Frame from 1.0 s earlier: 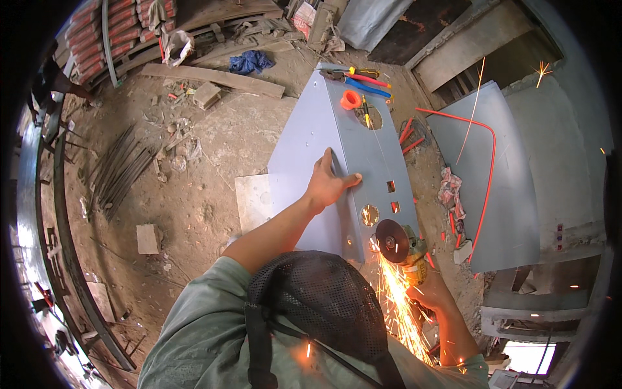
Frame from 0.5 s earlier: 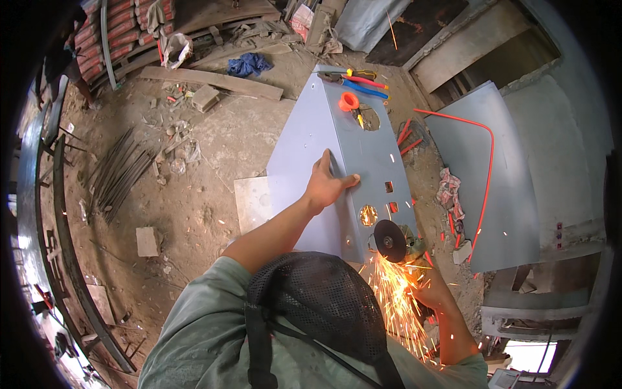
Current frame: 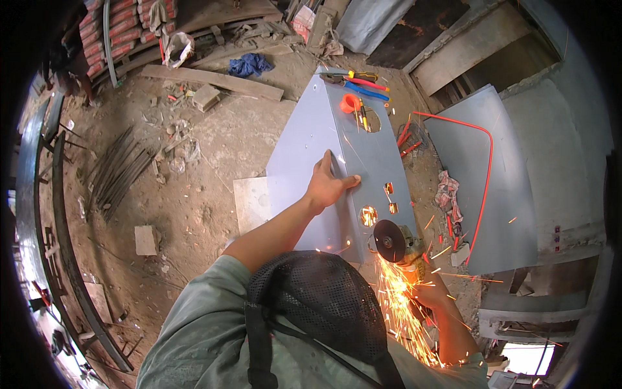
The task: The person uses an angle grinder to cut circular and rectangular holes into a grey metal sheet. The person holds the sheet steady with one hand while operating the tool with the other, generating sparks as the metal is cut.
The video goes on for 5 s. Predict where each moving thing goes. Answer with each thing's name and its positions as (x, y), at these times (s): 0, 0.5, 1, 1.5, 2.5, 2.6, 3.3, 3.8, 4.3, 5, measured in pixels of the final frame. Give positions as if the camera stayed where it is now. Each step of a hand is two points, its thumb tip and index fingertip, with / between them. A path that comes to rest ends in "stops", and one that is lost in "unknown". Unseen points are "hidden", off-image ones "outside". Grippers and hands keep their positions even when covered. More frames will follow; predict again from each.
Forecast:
yellow angle grinder: (408, 256) (410, 253) (449, 246) (421, 256) (408, 262) (409, 262) (407, 261) (425, 259) (429, 232) (413, 198)
left hand: (358, 179)/(324, 155) (356, 178)/(325, 156) (354, 174)/(324, 157) (341, 171)/(320, 164) (355, 177)/(327, 164) (356, 177)/(327, 164) (357, 179)/(328, 164) (357, 178)/(328, 165) (350, 222)/(326, 196) (367, 255)/(324, 239)
right hand: (403, 288)/(405, 274) (404, 289)/(412, 263) (436, 273)/(441, 252) (419, 286)/(415, 262) (400, 295)/(407, 271) (400, 294)/(409, 268) (406, 289)/(411, 265) (411, 288)/(418, 270) (424, 261)/(421, 242) (429, 222)/(412, 200)

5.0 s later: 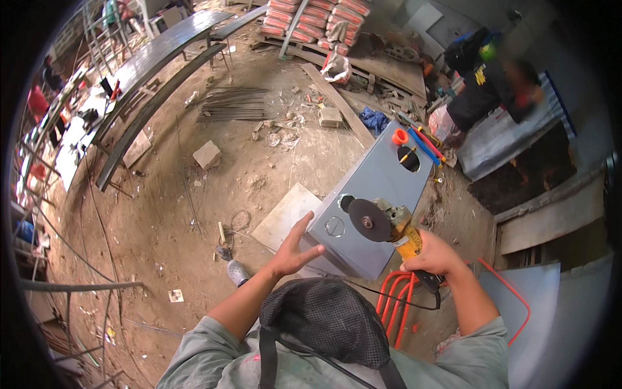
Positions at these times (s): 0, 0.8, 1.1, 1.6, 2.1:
yellow angle grinder: (402, 235) (390, 225) (391, 220) (379, 226) (381, 225)
left hand: (326, 255)/(308, 213) (352, 252)/(301, 218) (349, 251)/(304, 218) (343, 252)/(303, 219) (337, 251)/(299, 218)
right hand: (403, 269)/(402, 241) (398, 259)/(398, 228) (400, 254)/(398, 224) (391, 259)/(391, 230) (394, 257)/(391, 227)

